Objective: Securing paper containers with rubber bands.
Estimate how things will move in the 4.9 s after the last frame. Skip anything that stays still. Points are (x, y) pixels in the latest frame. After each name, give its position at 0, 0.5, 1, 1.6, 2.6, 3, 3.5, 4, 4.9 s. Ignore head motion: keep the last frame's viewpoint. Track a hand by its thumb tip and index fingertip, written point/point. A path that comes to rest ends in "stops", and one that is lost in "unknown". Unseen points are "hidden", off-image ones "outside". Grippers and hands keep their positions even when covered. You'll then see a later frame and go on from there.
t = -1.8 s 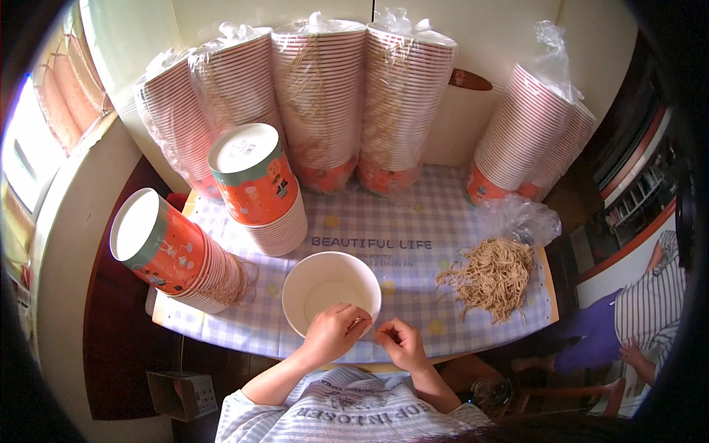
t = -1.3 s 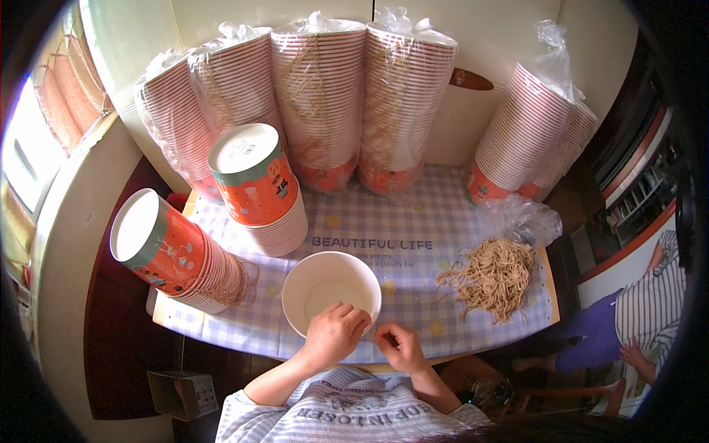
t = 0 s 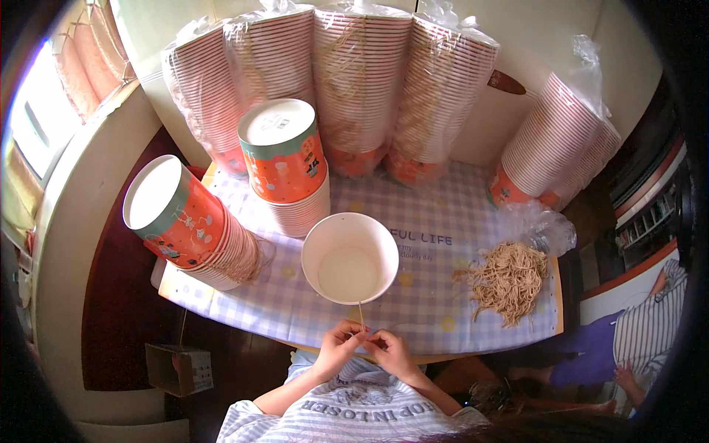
paper bucket with white interior: (350, 258) (350, 258) (350, 258) (351, 258) (387, 278) (389, 280) (389, 280) (389, 280) (396, 281)
piece of tan twine: (361, 318) (360, 316) (362, 309) (361, 308) (458, 312) (421, 330) (343, 332) (365, 324) (416, 323)
left hand: (364, 335)/(366, 331) (360, 330)/(365, 328) (360, 312)/(364, 311) (357, 306)/(362, 303) (393, 332)/(405, 319) (401, 353)/(401, 341) (315, 309)/(317, 299) (334, 332)/(350, 313) (359, 284)/(355, 265)
right hand: (363, 342)/(367, 341) (364, 346)/(366, 346) (361, 360)/(363, 358) (360, 362)/(363, 359) (495, 343)/(496, 318) (433, 347)/(448, 306) (377, 370)/(369, 354) (373, 353)/(368, 336) (402, 310)/(401, 308)

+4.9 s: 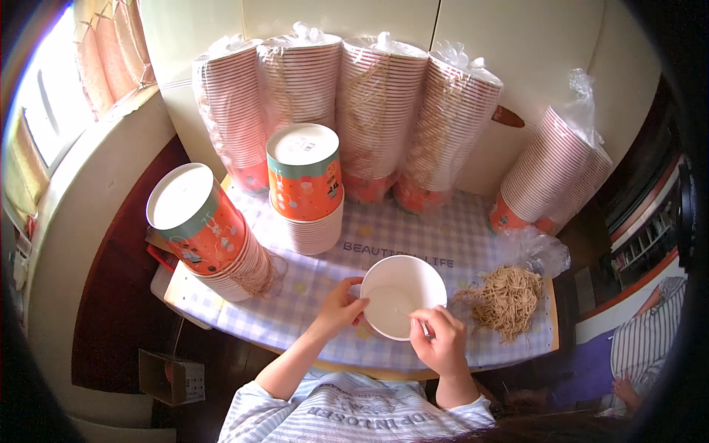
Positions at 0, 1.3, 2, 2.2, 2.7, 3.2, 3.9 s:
piece of tan twine: (425, 331) (373, 304) (368, 307) (365, 309) (371, 307) (369, 304) (366, 303)
left hand: (369, 299)/(364, 282) (373, 326)/(366, 303) (357, 313)/(359, 308) (347, 312)/(348, 314) (354, 303)/(354, 304) (368, 310)/(368, 304) (359, 304)/(358, 303)
right hand: (412, 320)/(412, 318) (380, 303)/(381, 302) (374, 308)/(376, 307) (374, 311)/(375, 308) (382, 312)/(383, 303) (377, 308)/(375, 302) (373, 309)/(375, 306)

